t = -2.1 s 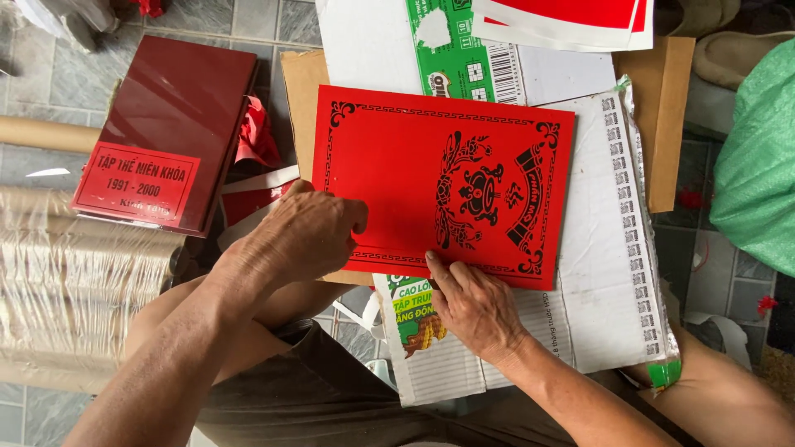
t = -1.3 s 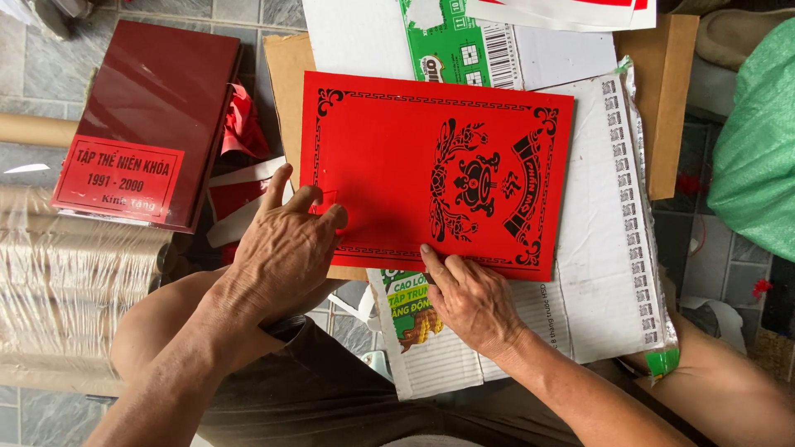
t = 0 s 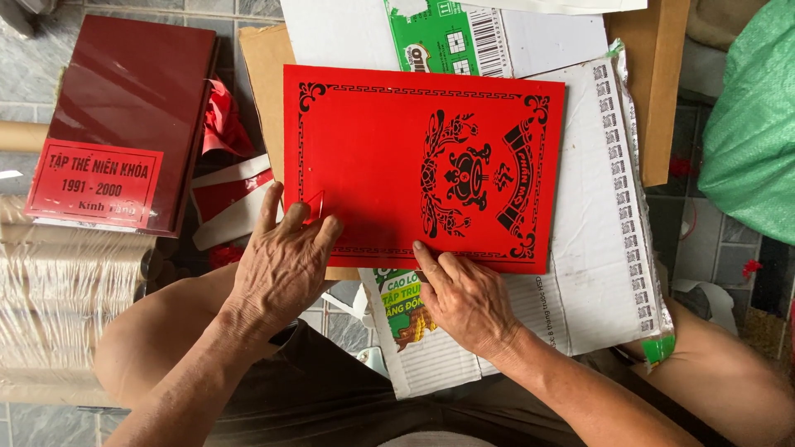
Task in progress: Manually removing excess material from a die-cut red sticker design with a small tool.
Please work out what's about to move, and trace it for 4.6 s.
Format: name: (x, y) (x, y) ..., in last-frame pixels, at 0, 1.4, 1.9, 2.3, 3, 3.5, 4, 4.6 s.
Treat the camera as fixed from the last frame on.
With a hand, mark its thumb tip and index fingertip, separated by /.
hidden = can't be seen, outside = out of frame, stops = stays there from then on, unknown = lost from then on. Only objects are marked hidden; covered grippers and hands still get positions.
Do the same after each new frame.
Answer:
small metal blade: hidden hidden hidden (388, 267) (351, 249) (410, 280) (461, 306) (512, 297)
left hand: (319, 250)/(328, 227) (318, 243)/(327, 222) (317, 243)/(326, 211) (315, 242)/(328, 212) (316, 243)/(325, 217) (323, 246)/(325, 221) (267, 132)/(253, 114) (325, 88)/(320, 70)
right hand: (427, 281)/(418, 248) (420, 294)/(407, 264) (354, 285)/(352, 271) (390, 266)/(396, 260) (351, 244)/(359, 246) (341, 247)/(348, 242) (468, 308)/(467, 307) (533, 284)/(516, 279)

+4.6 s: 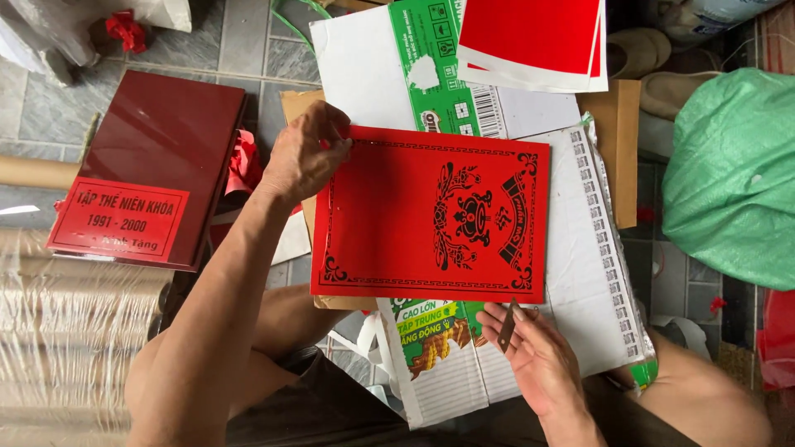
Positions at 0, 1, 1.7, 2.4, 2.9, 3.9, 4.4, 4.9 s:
small metal blade: (508, 324) (541, 216) (549, 216) stops
thin red sticker strip: hidden hidden hidden (428, 342) (459, 331) (453, 318) stops
left hand: (344, 141)/(340, 126) (341, 310)/(332, 291) (331, 314)/(321, 292) (420, 367)/(417, 322) (428, 366)/(426, 338) (432, 338)/(430, 351) (429, 335)/(425, 331) (434, 339)/(430, 332)
right hand: (523, 314)/(508, 310) (538, 198)/(540, 198) (492, 325)/(460, 297) (445, 353)/(444, 345) (489, 323)/(489, 326) (474, 301)/(478, 304) (472, 295)/(478, 298) (473, 295)/(478, 299)

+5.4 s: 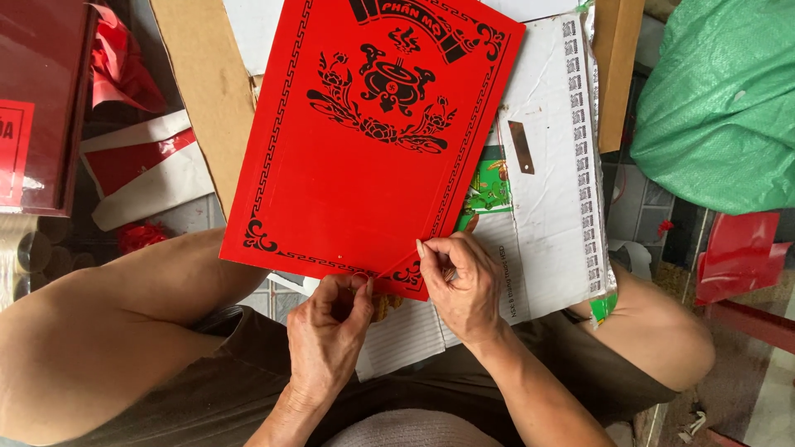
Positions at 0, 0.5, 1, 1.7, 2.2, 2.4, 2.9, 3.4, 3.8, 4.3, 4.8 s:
small metal blade: (520, 147) (520, 147) (520, 147) (520, 147) (520, 147) (520, 147) (520, 147) (520, 147) (520, 147) (522, 152) (426, 248)
right hand: (420, 245)/(429, 249) (420, 248)/(430, 250) (419, 247)/(429, 252) (446, 251)/(454, 237) (430, 279)/(425, 251) (430, 280)/(426, 250) (430, 280)/(430, 251) (405, 304)/(396, 270) (408, 303)/(405, 262) (522, 165)/(545, 151) (442, 252)/(443, 248)

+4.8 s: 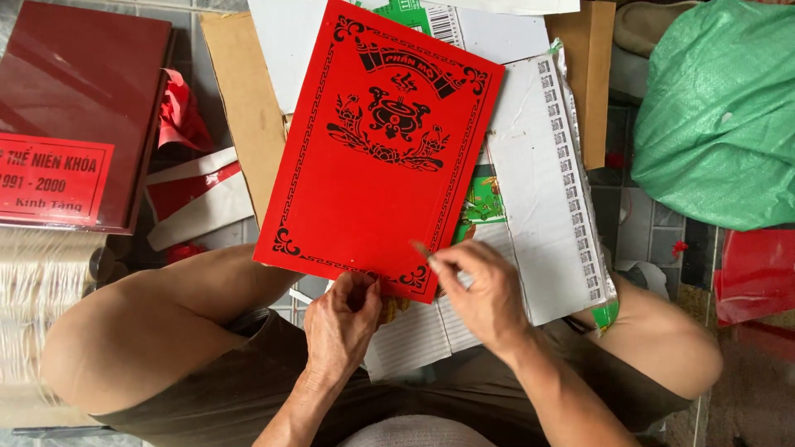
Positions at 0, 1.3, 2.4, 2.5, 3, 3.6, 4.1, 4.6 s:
small metal blade: (425, 252) (502, 237) (515, 219) stops
left hand: (375, 286)/(369, 290) (87, 228)/(86, 234) (341, 323)/(341, 322) (340, 325)/(340, 320) (421, 304)/(418, 312) (461, 250)/(457, 261) stops
right hand: (442, 257)/(442, 253) (509, 247)/(514, 241) (471, 245)/(475, 203) (460, 279)/(448, 240) (499, 303)/(492, 277) (503, 295)/(498, 270) (504, 286)/(502, 252) (489, 279)/(485, 241)

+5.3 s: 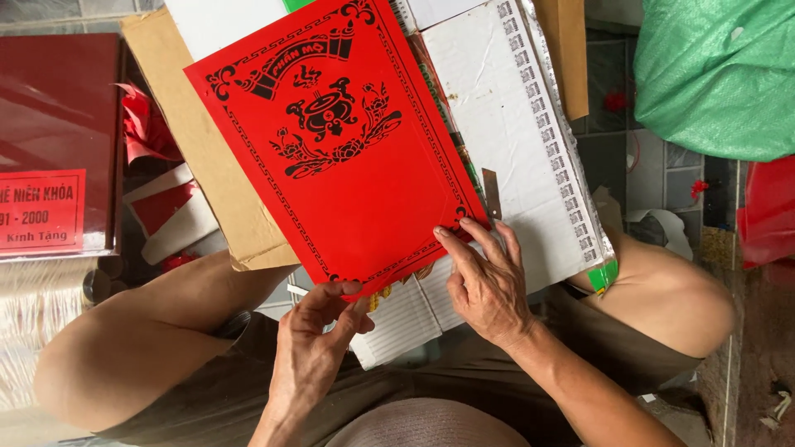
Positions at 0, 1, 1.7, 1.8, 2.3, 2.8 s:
left hand: (360, 304)/(358, 296) (352, 298)/(349, 295) (351, 291)/(346, 294) (351, 289)/(346, 293) (351, 283)/(344, 290) (354, 282)/(346, 293)

